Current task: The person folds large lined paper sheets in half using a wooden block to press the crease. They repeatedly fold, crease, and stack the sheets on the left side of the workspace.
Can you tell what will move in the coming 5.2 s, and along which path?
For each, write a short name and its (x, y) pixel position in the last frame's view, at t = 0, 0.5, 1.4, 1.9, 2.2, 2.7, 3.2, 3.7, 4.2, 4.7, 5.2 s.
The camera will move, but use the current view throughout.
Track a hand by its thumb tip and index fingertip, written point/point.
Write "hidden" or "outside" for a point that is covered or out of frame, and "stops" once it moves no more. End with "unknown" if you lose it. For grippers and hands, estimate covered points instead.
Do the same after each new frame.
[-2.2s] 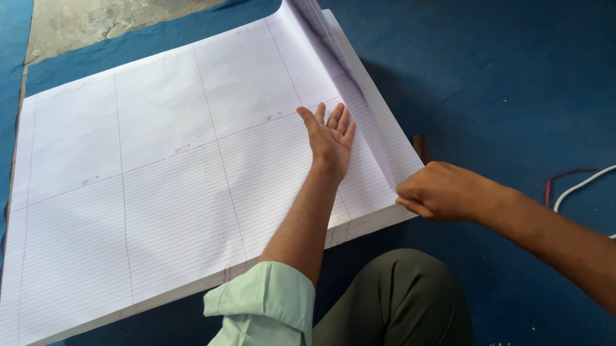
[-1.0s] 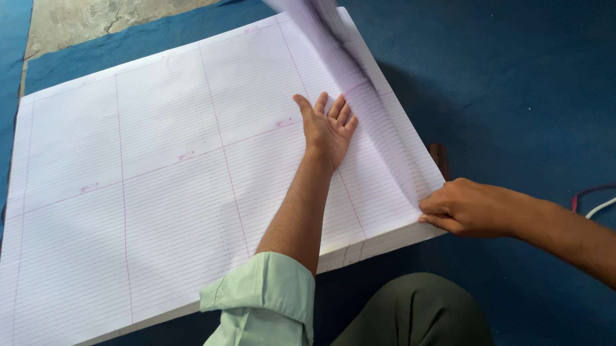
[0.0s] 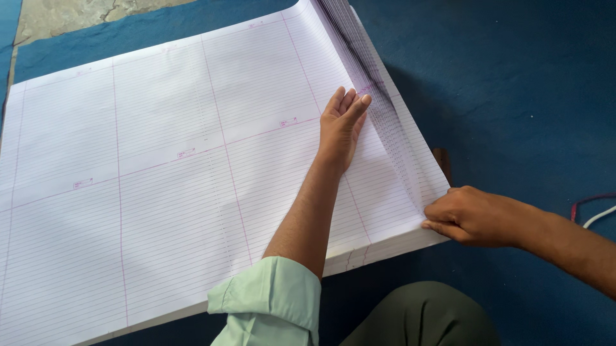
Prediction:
left hand: (369, 97)/(343, 91) (369, 100)/(338, 85) (373, 100)/(364, 92) (372, 101)/(362, 93) (372, 103)/(363, 93) (373, 119)/(357, 84) (380, 103)/(372, 94) (376, 106)/(372, 96) (374, 112)/(374, 94) (379, 101)/(376, 96) (378, 104)/(377, 100)

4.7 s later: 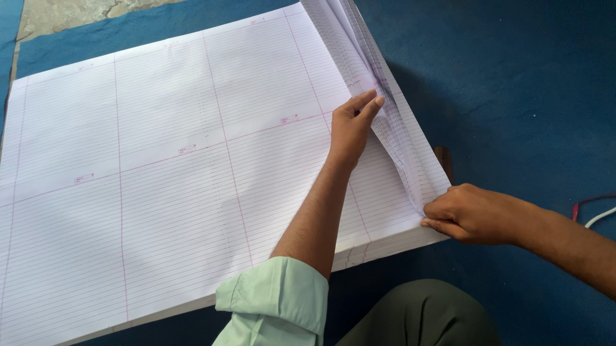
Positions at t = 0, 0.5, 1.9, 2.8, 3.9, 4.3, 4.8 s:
bunch of large lined paper sheets: (226, 140) (227, 141) (226, 141) (225, 142) (206, 167) (194, 158) (162, 162)
left hand: (381, 98)/(378, 94) (379, 101)/(379, 98) (383, 98)/(376, 81) (368, 88)/(366, 84) (227, 139)/(223, 149) (174, 168)/(174, 177) (107, 195)/(104, 200)
right hand: (424, 228)/(443, 234) (424, 228)/(443, 235) (407, 87)/(405, 94) (408, 96)/(418, 101) (225, 151)/(239, 159) (212, 162)/(223, 144) (210, 165)/(240, 115)

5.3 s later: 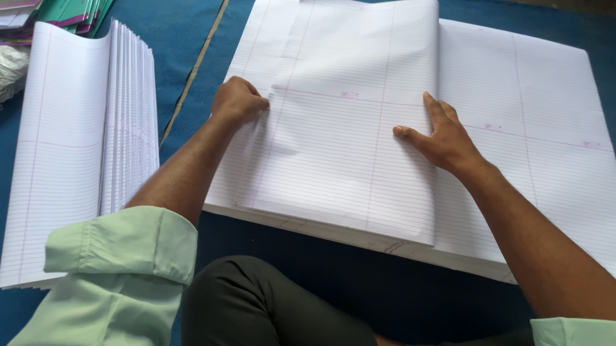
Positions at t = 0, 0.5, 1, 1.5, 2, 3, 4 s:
bunch of large lined paper sheets: (346, 106) (323, 105) (317, 107) (315, 106) (310, 106) (307, 108) (315, 108)
left hand: (268, 106)/(259, 104) (233, 100)/(228, 100) (226, 99)/(221, 99) (222, 98)/(218, 100) (217, 101)/(216, 101) (213, 101)/(216, 101) (372, 146)/(376, 108)
right hand: (394, 131)/(428, 98) (376, 129)/(406, 95) (371, 128)/(401, 93) (382, 117)/(403, 90) (389, 105)/(407, 85) (379, 118)/(401, 88) (379, 117)/(400, 93)

